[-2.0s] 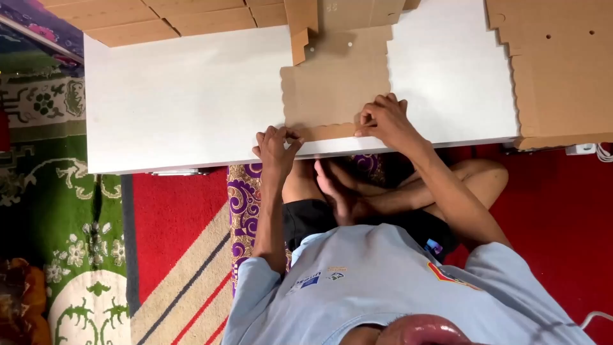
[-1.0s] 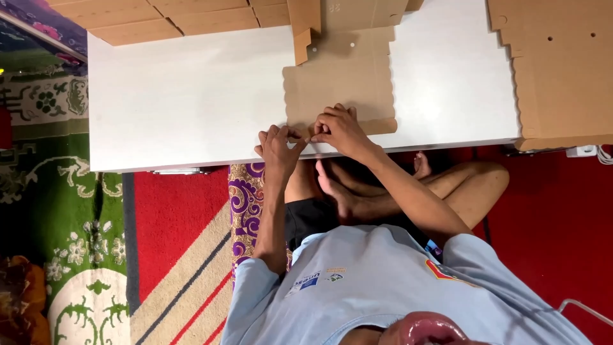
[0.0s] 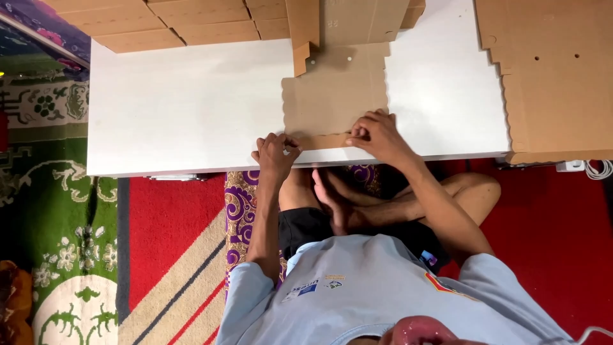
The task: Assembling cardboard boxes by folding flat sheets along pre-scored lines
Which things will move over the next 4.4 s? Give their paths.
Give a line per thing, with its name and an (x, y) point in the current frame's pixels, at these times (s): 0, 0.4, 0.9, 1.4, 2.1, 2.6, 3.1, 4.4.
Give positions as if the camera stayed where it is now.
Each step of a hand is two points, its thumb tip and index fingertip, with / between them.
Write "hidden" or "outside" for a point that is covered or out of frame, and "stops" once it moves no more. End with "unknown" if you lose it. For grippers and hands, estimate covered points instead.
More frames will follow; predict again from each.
right hand: (349, 144)/(357, 139) (303, 147)/(315, 139) (349, 145)/(358, 141) (364, 142)/(372, 136) (321, 149)/(329, 142) (375, 145)/(384, 138) (310, 147)/(316, 140) (310, 148)/(318, 141)

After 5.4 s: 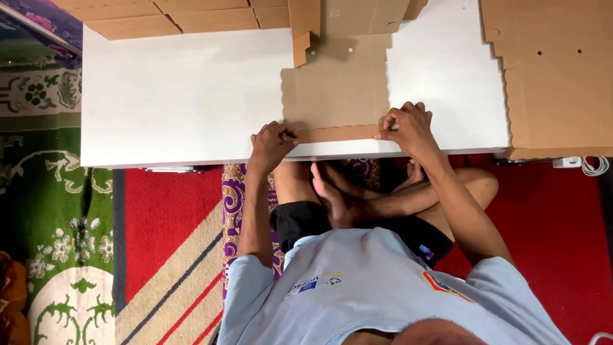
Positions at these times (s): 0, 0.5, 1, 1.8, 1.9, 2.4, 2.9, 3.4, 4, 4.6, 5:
left hand: (295, 145)/(296, 138) (295, 145)/(296, 139) (294, 146)/(296, 140) (294, 144)/(295, 140) (294, 145)/(295, 140) (295, 144)/(296, 140) (318, 140)/(319, 130) (369, 137)/(360, 129) (300, 146)/(289, 140) (294, 143)/(293, 137) (296, 143)/(295, 139)
right hand: (375, 139)/(387, 133) (304, 143)/(314, 138) (335, 143)/(342, 135) (313, 139)/(320, 134) (306, 141)/(313, 133) (322, 143)/(331, 135) (372, 140)/(386, 131) (373, 139)/(387, 131) (374, 141)/(387, 132) (307, 141)/(306, 133) (326, 143)/(336, 135)

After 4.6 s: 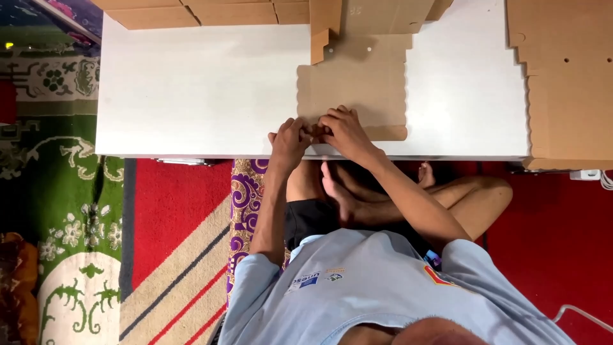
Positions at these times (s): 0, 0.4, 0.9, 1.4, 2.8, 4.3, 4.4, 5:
left hand: (309, 140)/(309, 134) (311, 140)/(311, 136) (332, 133)/(326, 129) (383, 140)/(375, 132) (312, 142)/(311, 137) stops
right hand: (323, 139)/(322, 130) (341, 141)/(352, 134) (391, 142)/(402, 136) (392, 141)/(403, 135) (334, 142)/(349, 127) (355, 142)/(369, 134) (364, 140)/(379, 133) (367, 138)/(370, 136)

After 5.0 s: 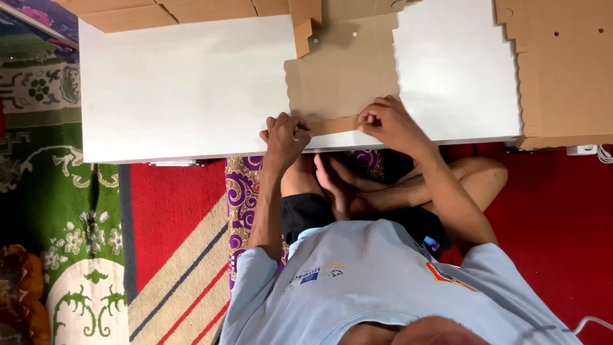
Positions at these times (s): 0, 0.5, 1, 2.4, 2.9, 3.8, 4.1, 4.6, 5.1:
right hand: (360, 130)/(364, 128) (317, 131)/(334, 125) (356, 133)/(379, 125) (358, 133)/(376, 126) (359, 134)/(369, 129) (382, 132)/(393, 127) (371, 130)/(379, 128) (321, 135)/(329, 127) (382, 131)/(395, 127)

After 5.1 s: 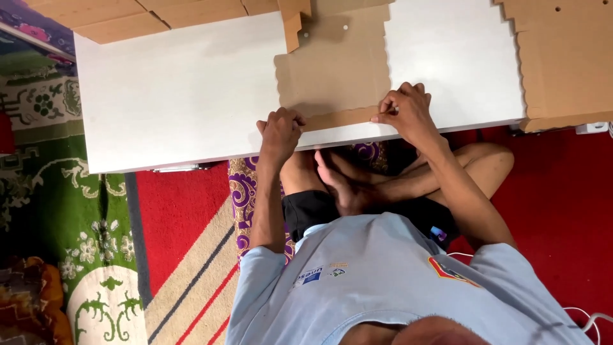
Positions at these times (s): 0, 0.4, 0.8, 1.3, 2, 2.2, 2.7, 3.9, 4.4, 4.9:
left hand: (299, 129)/(303, 125) (370, 117)/(362, 113) (364, 120)/(352, 115) (299, 133)/(285, 128) (354, 124)/(345, 118) (319, 128)/(303, 118) (361, 118)/(350, 111) (287, 131)/(285, 127) stops
right hand: (372, 121)/(385, 115) (373, 121)/(382, 117) (373, 121)/(382, 116) (374, 121)/(381, 117) (372, 122)/(381, 117) (374, 123)/(381, 117) (370, 120)/(381, 118) (311, 127)/(317, 120) (293, 127)/(302, 121) (369, 120)/(386, 103)

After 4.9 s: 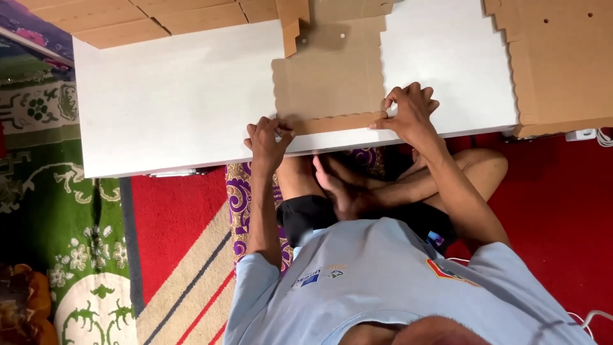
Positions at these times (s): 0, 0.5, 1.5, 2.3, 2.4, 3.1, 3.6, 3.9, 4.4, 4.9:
left hand: (292, 136)/(290, 131) (291, 138)/(291, 132) (356, 124)/(353, 118) (292, 136)/(284, 132) (292, 135)/(285, 132) (291, 134)/(284, 131) (298, 134)/(291, 130) (293, 134)/(287, 131) (294, 130)/(286, 128) (313, 128)/(312, 125)
right hand: (372, 126)/(388, 110) (300, 131)/(308, 120) (363, 127)/(379, 117) (353, 126)/(361, 121) (337, 129)/(344, 125) (372, 126)/(384, 115) (301, 133)/(310, 126) (345, 128)/(356, 119) (363, 128)/(365, 111) (357, 128)/(361, 116)

